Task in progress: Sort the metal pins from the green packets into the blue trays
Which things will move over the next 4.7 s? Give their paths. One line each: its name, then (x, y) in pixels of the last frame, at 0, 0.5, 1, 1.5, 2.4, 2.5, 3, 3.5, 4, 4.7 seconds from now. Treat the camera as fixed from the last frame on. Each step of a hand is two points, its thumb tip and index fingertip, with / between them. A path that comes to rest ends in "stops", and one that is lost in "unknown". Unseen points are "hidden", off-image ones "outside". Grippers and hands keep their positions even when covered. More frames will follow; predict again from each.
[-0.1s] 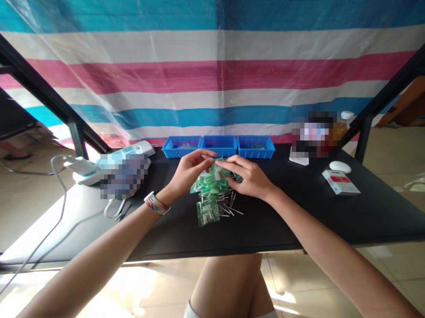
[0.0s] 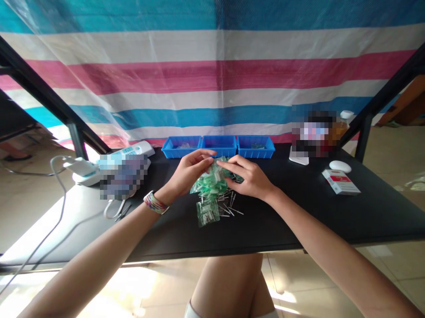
green packet of pins: (215, 166) (224, 164) (217, 159) (238, 149) (258, 146) stops
green packet of pins: hidden hidden hidden hidden (228, 166) (224, 166) (223, 168) (224, 163) (220, 159) (226, 160)
left hand: (215, 159)/(216, 155) (217, 174)/(228, 164) (217, 162)/(215, 151) (215, 166)/(219, 157) (215, 181)/(223, 178) (214, 180)/(222, 179) (215, 178)/(222, 175) (213, 170)/(227, 161) (217, 163)/(214, 169) (214, 169)/(223, 161)
right hand: (228, 177)/(215, 165) (231, 159)/(233, 174) (228, 173)/(217, 160) (245, 150)/(241, 142) (233, 168)/(226, 163) (229, 177)/(222, 173) (227, 173)/(222, 174) (229, 161)/(228, 155) (229, 168)/(223, 150) (228, 161)/(224, 164)

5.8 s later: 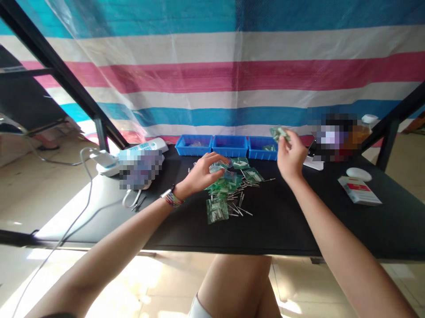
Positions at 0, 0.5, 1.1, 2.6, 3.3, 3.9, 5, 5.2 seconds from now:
green packet of pins: (278, 133) (272, 140) (265, 147) (265, 147) (265, 147) hidden hidden hidden
green packet of pins: (240, 163) (240, 163) (240, 161) (236, 165) (225, 161) (264, 137) (269, 143) (270, 145)
left hand: (225, 170)/(229, 166) (230, 186)/(233, 178) (228, 175)/(235, 164) (222, 166)/(236, 157) (229, 165)/(226, 172) (219, 168)/(223, 166) (208, 166)/(213, 162) (211, 156)/(212, 152)
right hand: (279, 139)/(276, 129) (258, 153)/(254, 148) (245, 159)/(241, 161) (238, 164)/(235, 168) (239, 174)/(222, 161) (266, 143)/(261, 136) (256, 151)/(249, 148) (248, 157)/(240, 148)

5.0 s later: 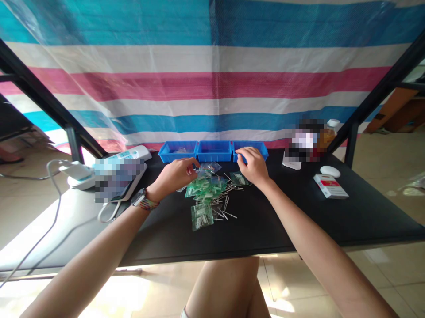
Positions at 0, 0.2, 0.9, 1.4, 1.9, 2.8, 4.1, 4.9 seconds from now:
clear packet of pins: (198, 169) (197, 162) (217, 165) (210, 162) (215, 170) (179, 148) stops
clear packet of pins: hidden hidden hidden hidden hidden (213, 177) (212, 172) (217, 168)
left hand: (193, 173)/(199, 168) (196, 162)/(196, 159) (207, 172)/(217, 162) (212, 167)/(209, 172) (207, 173)/(215, 170) (179, 147)/(178, 146) (212, 170)/(209, 179) (209, 174)/(216, 169)
right hand: (240, 155)/(233, 154) (231, 162)/(224, 154) (222, 162)/(224, 170) (222, 174)/(215, 166) (217, 170)/(217, 170) (221, 180)/(216, 179) (223, 176)/(211, 165) (218, 171)/(217, 178)

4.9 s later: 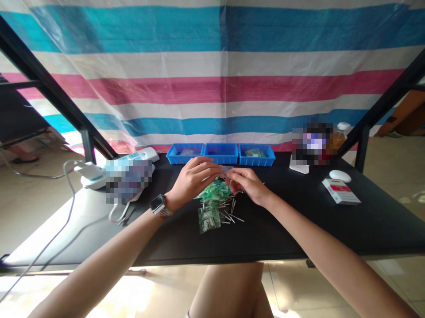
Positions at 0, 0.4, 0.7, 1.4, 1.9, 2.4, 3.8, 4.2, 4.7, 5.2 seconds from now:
clear packet of pins: (226, 170) (193, 149) (191, 150) (187, 152) (187, 152) (187, 152) hidden hidden hidden hidden
green packet of pins: hidden (227, 188) (229, 186) (224, 175) (222, 171) (220, 171) (233, 168) (256, 155) stops
green packet of pins: hidden hidden hidden hidden hidden hidden hidden (206, 177) (204, 179) (212, 171)
left hand: (216, 176)/(224, 171) (190, 149)/(190, 148) (180, 150)/(181, 148) (207, 168)/(215, 159) (217, 173)/(215, 176) (214, 167)/(213, 180) (215, 167)/(217, 179) (210, 181)/(217, 176) (212, 186)/(214, 184) (212, 163)/(212, 165)
right hand: (226, 173)/(224, 180) (223, 191)/(220, 188) (228, 192)/(225, 188) (235, 171)/(227, 172) (231, 169)/(226, 164) (232, 173)/(224, 170) (237, 170)/(228, 163) (258, 152)/(260, 145) (254, 155)/(254, 149) (234, 174)/(226, 159)

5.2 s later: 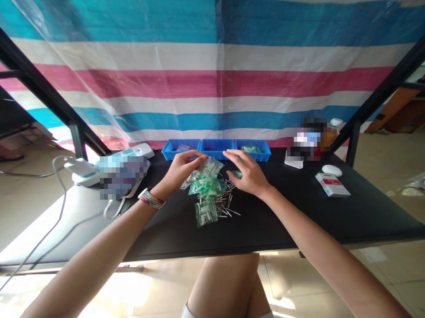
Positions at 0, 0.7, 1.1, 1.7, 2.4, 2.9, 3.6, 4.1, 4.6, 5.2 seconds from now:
green packet of pins: (209, 166) (221, 165) (216, 162) (233, 152) (252, 148) (252, 148) (252, 148) (252, 148) (252, 148) hidden
clear packet of pins: hidden hidden hidden hidden (200, 170) (204, 162) (218, 164) (217, 162) (214, 165) (207, 127)
left hand: (209, 158)/(208, 161) (211, 170)/(221, 160) (214, 165)/(213, 169) (212, 163)/(215, 173) (205, 171)/(207, 167) (202, 161)/(205, 157) (209, 166)/(215, 156) (216, 170)/(217, 170) (221, 173)/(220, 178) (196, 168)/(202, 167)
right hand: (230, 170)/(222, 154) (225, 163)/(222, 168) (229, 164)/(224, 173) (241, 155)/(235, 150) (254, 148)/(252, 147) (244, 154)/(240, 149) (224, 165)/(224, 170) (226, 170)/(222, 165) (224, 176)/(212, 171) (209, 130)/(206, 128)

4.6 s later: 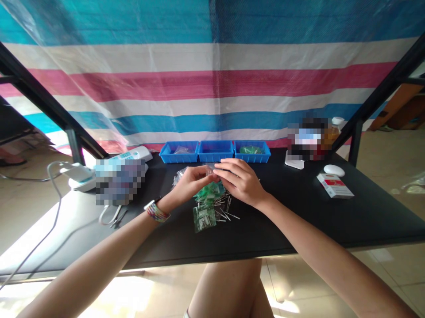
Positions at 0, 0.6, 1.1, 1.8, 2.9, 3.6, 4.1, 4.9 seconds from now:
clear packet of pins: (211, 168) (204, 129) hidden hidden hidden hidden hidden hidden
clear packet of pins: hidden hidden (192, 172) (209, 163) (212, 164) (215, 166) (195, 149) (183, 151)
left hand: (219, 176)/(218, 182) (194, 171)/(200, 170) (192, 174)/(193, 168) (213, 161)/(208, 159) (215, 166)/(211, 152) (208, 169)/(216, 161) (194, 150)/(195, 152) (172, 148)/(174, 146)
right hand: (222, 179)/(209, 174) (207, 132)/(204, 130) (213, 150)/(209, 153) (215, 170)/(210, 168) (220, 172)/(213, 159) (220, 166)/(219, 168) (227, 159)/(225, 168) (218, 177)/(215, 172)

